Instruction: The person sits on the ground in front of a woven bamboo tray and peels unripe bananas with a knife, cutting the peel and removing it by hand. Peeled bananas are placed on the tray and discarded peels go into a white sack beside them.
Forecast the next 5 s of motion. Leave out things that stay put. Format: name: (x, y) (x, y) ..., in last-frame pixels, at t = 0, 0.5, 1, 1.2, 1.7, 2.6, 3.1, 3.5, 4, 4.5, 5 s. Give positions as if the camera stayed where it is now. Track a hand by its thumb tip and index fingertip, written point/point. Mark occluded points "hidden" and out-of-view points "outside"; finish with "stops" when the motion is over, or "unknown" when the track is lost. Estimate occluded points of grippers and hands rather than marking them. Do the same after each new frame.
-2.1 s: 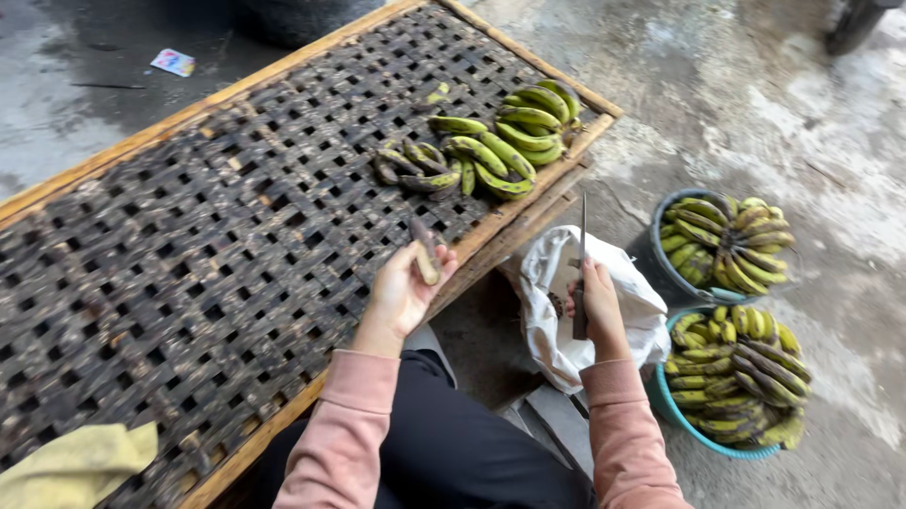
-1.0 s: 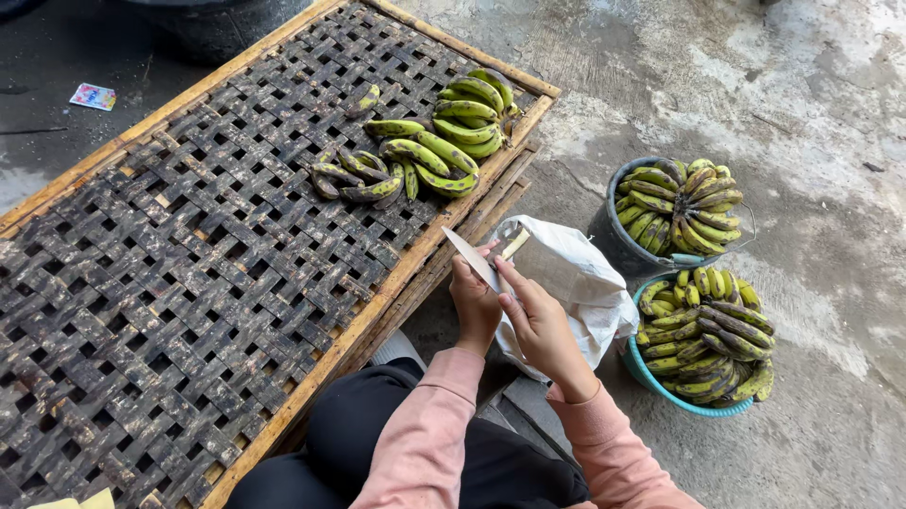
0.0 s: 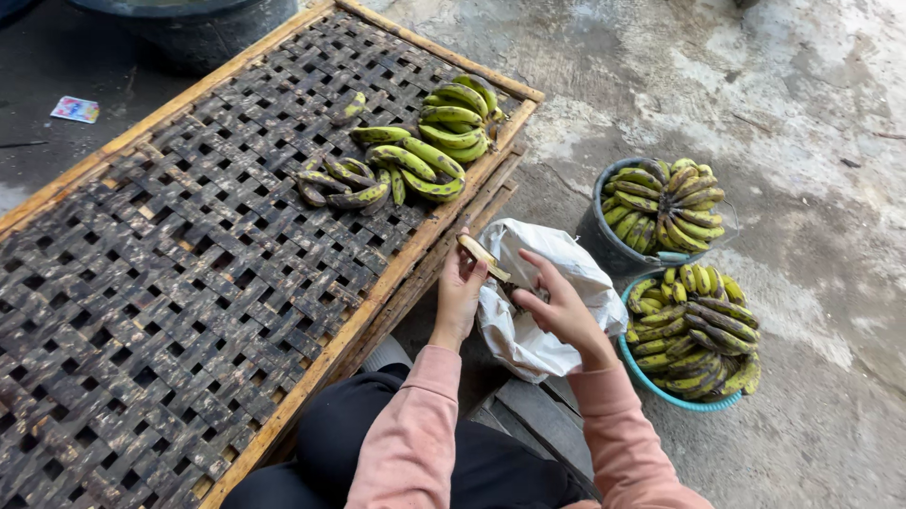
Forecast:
kitchen knife: (521, 290) (539, 274) (546, 282) (544, 283) (549, 255) (186, 198) (144, 257) (148, 260) (309, 173) (384, 191) (122, 201)
small dark-skinned banana: (478, 254) (509, 260) (520, 260) (519, 261) (515, 261) (185, 271) (138, 321) (175, 302) (202, 297) (194, 279) (118, 259)
left hand: (483, 261)/(468, 232) (512, 273)/(501, 241) (521, 273)/(510, 241) (520, 273)/(508, 240) (513, 263)/(513, 237) (164, 267)/(183, 256) (126, 308)/(143, 302) (163, 285)/(172, 278) (186, 282)/(221, 272) (173, 274)/(190, 258) (138, 264)/(118, 248)
right hand: (520, 299)/(523, 258) (522, 280)/(524, 278) (527, 281)/(527, 278) (529, 280)/(527, 277) (535, 271)/(530, 273) (183, 236)/(179, 176) (148, 282)/(142, 225) (157, 299)/(163, 285) (331, 206)/(337, 205) (380, 225)/(388, 194) (91, 240)/(108, 241)

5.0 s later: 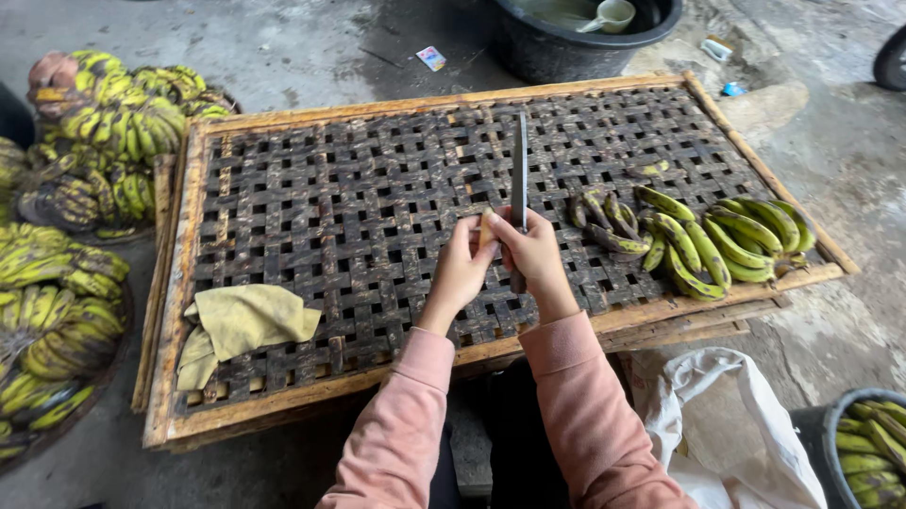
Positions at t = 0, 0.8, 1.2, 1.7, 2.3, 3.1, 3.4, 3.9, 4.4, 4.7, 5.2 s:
kitchen knife: (520, 205) (679, 263) (613, 253) (517, 240) (531, 240) (760, 361) (621, 249) (527, 192) (510, 200) stops
small dark-skinned banana: (487, 230) (470, 241) (492, 247) (498, 235) (500, 246) (484, 245) (473, 242) (471, 225) stops
left hand: (493, 240)/(485, 222) (456, 231)/(463, 217) (484, 233)/(490, 215) (498, 230)/(497, 205) (493, 236)/(500, 212) (476, 232)/(481, 217) (462, 232)/(470, 222) (461, 215)/(462, 196) (483, 222)/(479, 203) stops
right hand: (492, 216)/(491, 218) (641, 272)/(640, 265) (703, 339)/(728, 338) (510, 268)/(518, 259) (511, 259)/(510, 260) (721, 358)/(761, 355) (640, 244)/(619, 227) (497, 231)/(502, 211) (483, 239)/(488, 238) (483, 239)/(488, 245) (481, 241)/(485, 246)

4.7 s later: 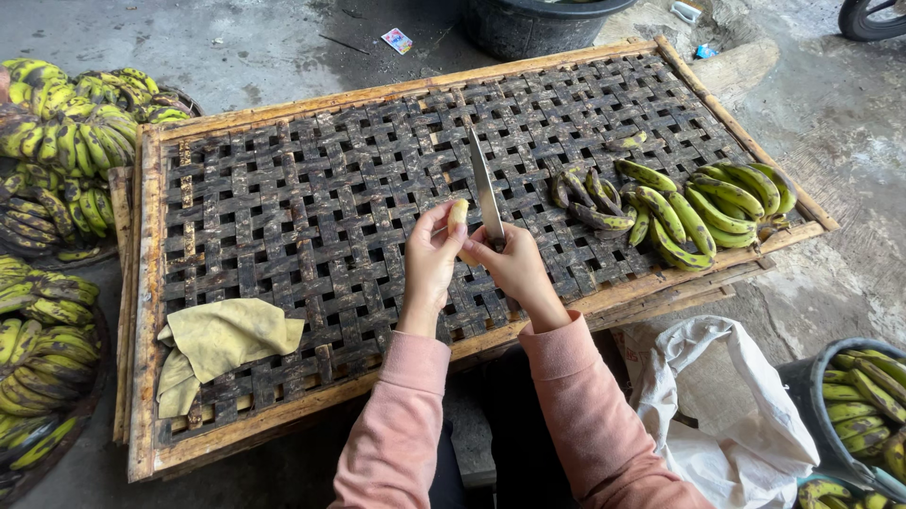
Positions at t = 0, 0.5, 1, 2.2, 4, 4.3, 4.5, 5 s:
kitchen knife: (487, 202) (485, 204) (510, 214) (505, 254) (500, 261) (500, 261) (500, 261) (515, 241)
small dark-skinned banana: (460, 230) (458, 234) (440, 234) (431, 247) hidden hidden (382, 288) (438, 248)
left hand: (464, 224)/(457, 204) (462, 227)/(454, 207) (429, 221)/(433, 209) (445, 223)/(439, 216) unknown
right hand: (466, 243)/(472, 248) (465, 245)/(469, 250) (490, 223)/(494, 207) (510, 263)/(509, 226) unknown

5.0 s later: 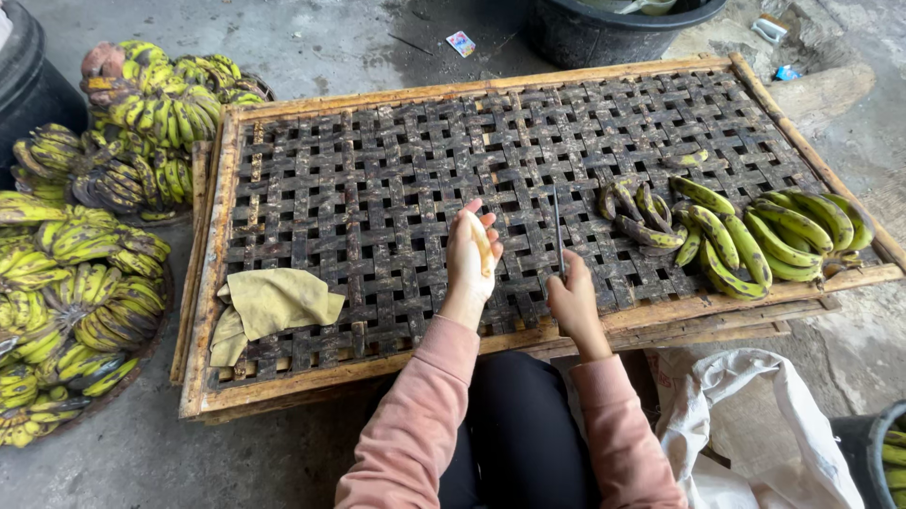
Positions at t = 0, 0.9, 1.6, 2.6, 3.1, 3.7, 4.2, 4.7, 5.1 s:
kitchen knife: (559, 247) (708, 253) (750, 426) (793, 417) (811, 426) (777, 466) (714, 410) (699, 394) (823, 463)
small dark-skinned banana: (480, 245) (476, 282) stops
green and brown banana: (648, 236) (668, 268) (737, 385) (780, 392) (816, 420) (710, 340) (724, 337) (714, 330) (741, 409)
left hand: (470, 217)/(479, 208) (650, 273)/(627, 273) (717, 359)/(731, 369) (768, 402)/(774, 371) (767, 400)/(793, 391) (707, 335)/(709, 332) (700, 337)/(713, 311) (691, 337)/(706, 313) (717, 396)/(744, 402)
right hand: (551, 278)/(565, 253) (668, 266)/(674, 262) (738, 440)/(794, 406) (784, 434)/(834, 402) (822, 435)/(803, 418) (801, 456)/(787, 465) (719, 430)/(745, 380) (704, 417)/(713, 373) (835, 463)/(826, 422)

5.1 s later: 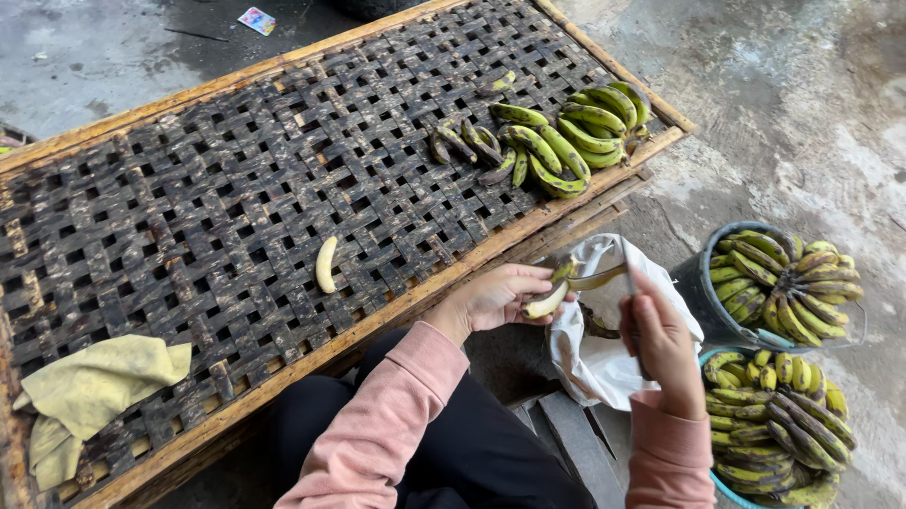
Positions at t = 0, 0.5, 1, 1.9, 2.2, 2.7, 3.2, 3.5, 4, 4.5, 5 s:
kitchen knife: (634, 304) (646, 326) (617, 251) (620, 278) (600, 270) (637, 281) (673, 287) (671, 294) (618, 293) (624, 289) (654, 323)
green and brown banana: (552, 288) (565, 283) (588, 259) (555, 250) (556, 254) (585, 280) (579, 286) (573, 278) (569, 276) (502, 239) (346, 257)
left hand: (547, 284)/(569, 280) (578, 284)/(584, 280) (588, 277)/(584, 264) (554, 250)/(551, 240) (555, 252)/(556, 243) (593, 292)/(584, 265) (581, 284)/(584, 266) (572, 274)/(575, 262) (571, 275)/(564, 254) (499, 221)/(497, 203) (434, 150)/(417, 125)
right hand: (640, 300)/(629, 271) (650, 312)/(646, 297) (599, 255)/(598, 254) (600, 277)/(606, 264) (582, 263)/(581, 264) (611, 281)/(609, 280) (648, 286)/(646, 290) (654, 301)/(666, 297) (595, 282)/(591, 283) (615, 304)/(624, 306) (638, 314)/(651, 305)

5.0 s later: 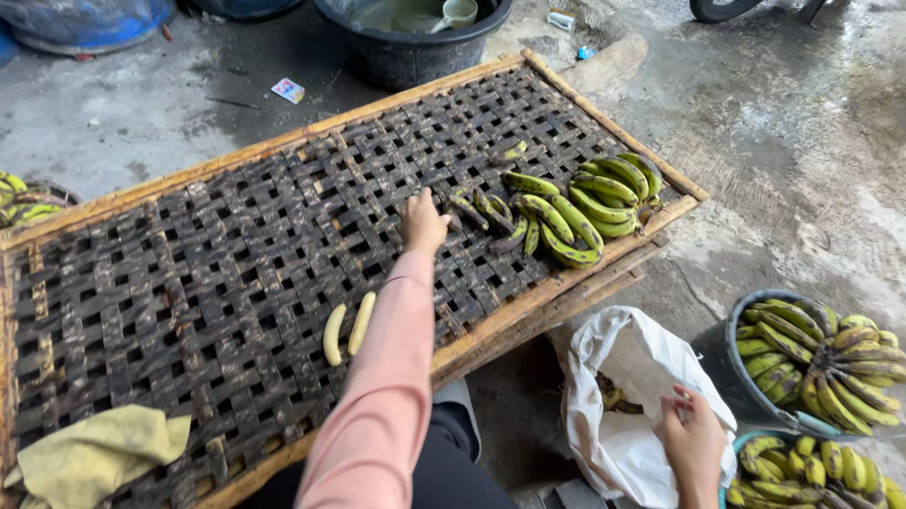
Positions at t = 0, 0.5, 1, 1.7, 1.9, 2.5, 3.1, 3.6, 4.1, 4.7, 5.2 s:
kitchen knife: (684, 413) (667, 398) (627, 374) (654, 391) (654, 404) (633, 417) (597, 388) (676, 400) (661, 398) (651, 379) (667, 407)
small dark-skinned banana: (469, 212) (485, 207) (606, 372) (627, 381) (618, 370) (591, 330) (591, 333) (602, 381) (608, 373) (611, 378) (594, 351)
left hand: (446, 222)/(430, 198) (485, 194)/(481, 199) (612, 375)/(615, 358) (611, 378)/(628, 368) (614, 364)/(614, 344) (584, 334)/(590, 323) (593, 341)/(604, 332) (598, 377)/(621, 375) (613, 386)/(614, 369) (601, 385)/(610, 367) (602, 363)/(605, 347)
right hand: (665, 402)/(679, 391) (649, 380)/(657, 361) (625, 399)/(651, 361) (678, 375)/(639, 389) (673, 384)/(647, 411) (638, 410)/(648, 368) (605, 413)/(608, 369) (683, 395)/(676, 363) (634, 392)/(633, 379) (624, 376)/(624, 376) (655, 390)/(644, 387)

